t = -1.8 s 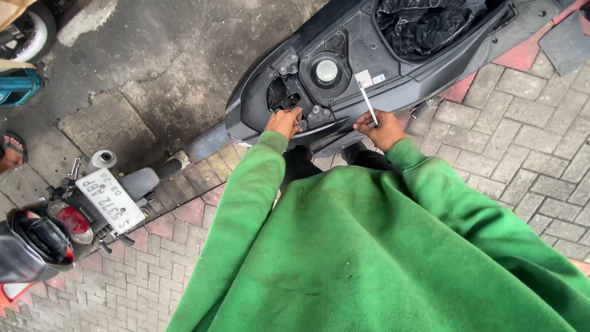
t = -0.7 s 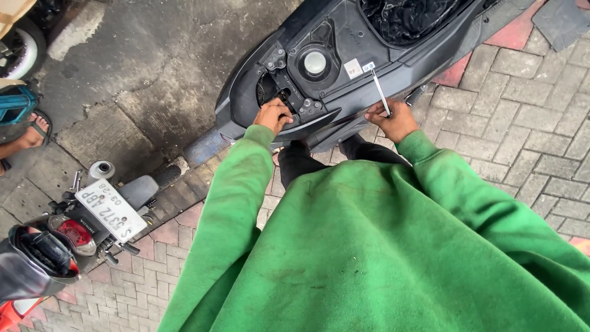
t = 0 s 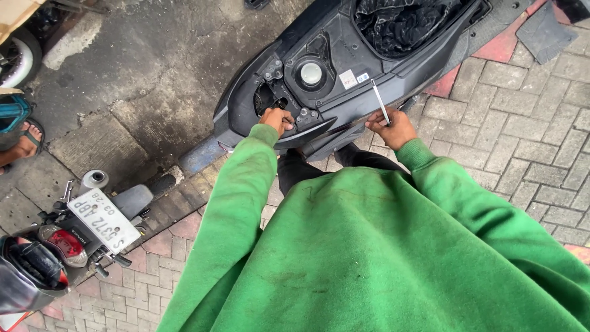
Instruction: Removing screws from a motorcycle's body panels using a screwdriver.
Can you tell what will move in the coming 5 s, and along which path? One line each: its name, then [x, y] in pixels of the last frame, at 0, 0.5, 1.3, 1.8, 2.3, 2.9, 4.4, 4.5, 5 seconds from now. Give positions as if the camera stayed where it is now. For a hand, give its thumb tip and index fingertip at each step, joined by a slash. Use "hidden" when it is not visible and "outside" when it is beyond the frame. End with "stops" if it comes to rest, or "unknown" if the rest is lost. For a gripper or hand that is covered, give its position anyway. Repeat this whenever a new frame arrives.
green-handled screwdriver: [384, 113] [389, 111] [384, 108] [389, 111] [389, 110] [324, 122] [307, 131] [308, 130] [311, 134]
right hand: [369, 124]/[371, 120] [373, 120]/[375, 116] [370, 119]/[370, 115] [371, 121]/[374, 117] [371, 119]/[375, 117] [318, 129]/[321, 132] [316, 132]/[321, 127] [314, 135]/[320, 134] [312, 140]/[322, 145]

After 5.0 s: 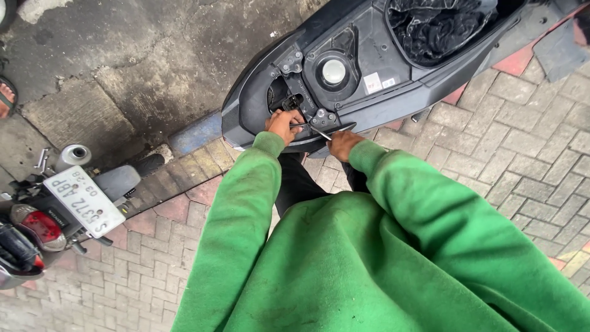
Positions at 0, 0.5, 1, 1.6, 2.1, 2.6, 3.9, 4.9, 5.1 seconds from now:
green-handled screwdriver: [327, 137] [304, 129] [311, 125] [358, 138] [321, 112] [331, 118] [343, 138] [362, 124] [355, 116]
left hand: [300, 129]/[301, 122] [299, 131]/[300, 124] [300, 129]/[302, 122] [301, 128]/[303, 121] [298, 128]/[303, 121] [305, 133]/[307, 120] [284, 139]/[294, 134] stops
right hand: [328, 145]/[337, 150] [319, 134]/[323, 136] [322, 138]/[329, 141] [347, 140]/[346, 149] [314, 126]/[310, 123] [308, 122]/[310, 122] [347, 156]/[336, 137] [357, 132]/[361, 116] [347, 118]/[354, 106]

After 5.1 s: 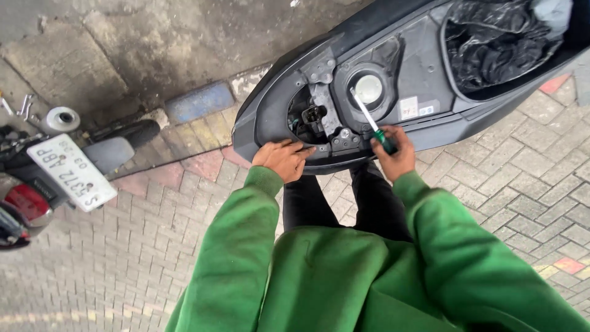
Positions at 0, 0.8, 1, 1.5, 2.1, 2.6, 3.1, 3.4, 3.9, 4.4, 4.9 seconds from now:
green-handled screwdriver: [376, 131] [392, 119] [386, 112] [348, 101] [333, 88] stops
left hand: [302, 159]/[313, 150] [303, 160]/[313, 151] [301, 159]/[313, 150] [304, 156]/[311, 151] [305, 156]/[314, 145] [302, 156]/[302, 157] stops
right hand: [371, 141]/[380, 129] [384, 129]/[381, 136] [380, 126]/[385, 121] [359, 114]/[355, 96] [335, 101]/[341, 76] [311, 136]/[308, 139] [305, 132]/[311, 131] [310, 128]/[316, 127] [310, 129]/[317, 128] [308, 129]/[316, 128] [314, 130]/[325, 133]

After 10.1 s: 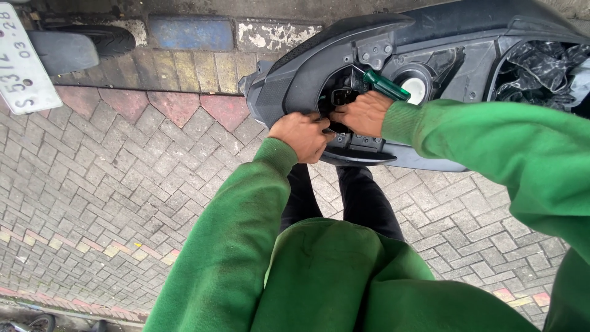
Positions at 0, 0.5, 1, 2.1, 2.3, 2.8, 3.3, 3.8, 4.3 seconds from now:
left hand: [322, 141]/[324, 140] [323, 141]/[329, 138] [311, 205]/[322, 199] [320, 170]/[328, 164] [346, 120]/[344, 123] [331, 121]/[332, 120] [340, 125]/[337, 115] [340, 121]/[334, 118] [245, 39]/[245, 44]
right hand: [343, 119]/[337, 119] [374, 122]/[351, 109] [357, 251]/[337, 230] [330, 235]/[333, 231] [372, 238]/[375, 234] [439, 237]/[439, 233] [465, 221]/[467, 215] [397, 174]/[397, 167] [347, 132]/[362, 128]

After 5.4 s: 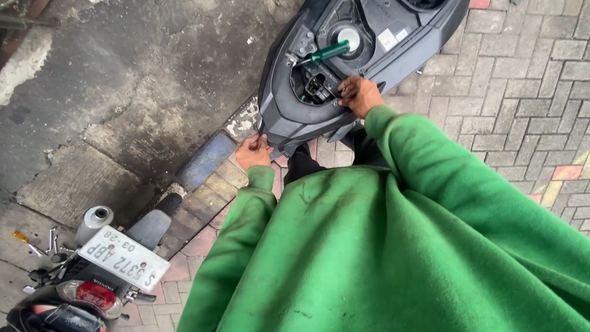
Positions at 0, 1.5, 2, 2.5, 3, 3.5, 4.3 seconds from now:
right hand: [339, 105]/[340, 92] [326, 109]/[326, 102] [324, 109]/[324, 101] [322, 111]/[322, 106] [322, 110]/[323, 106] [325, 102]/[325, 97] [322, 106]/[323, 101]

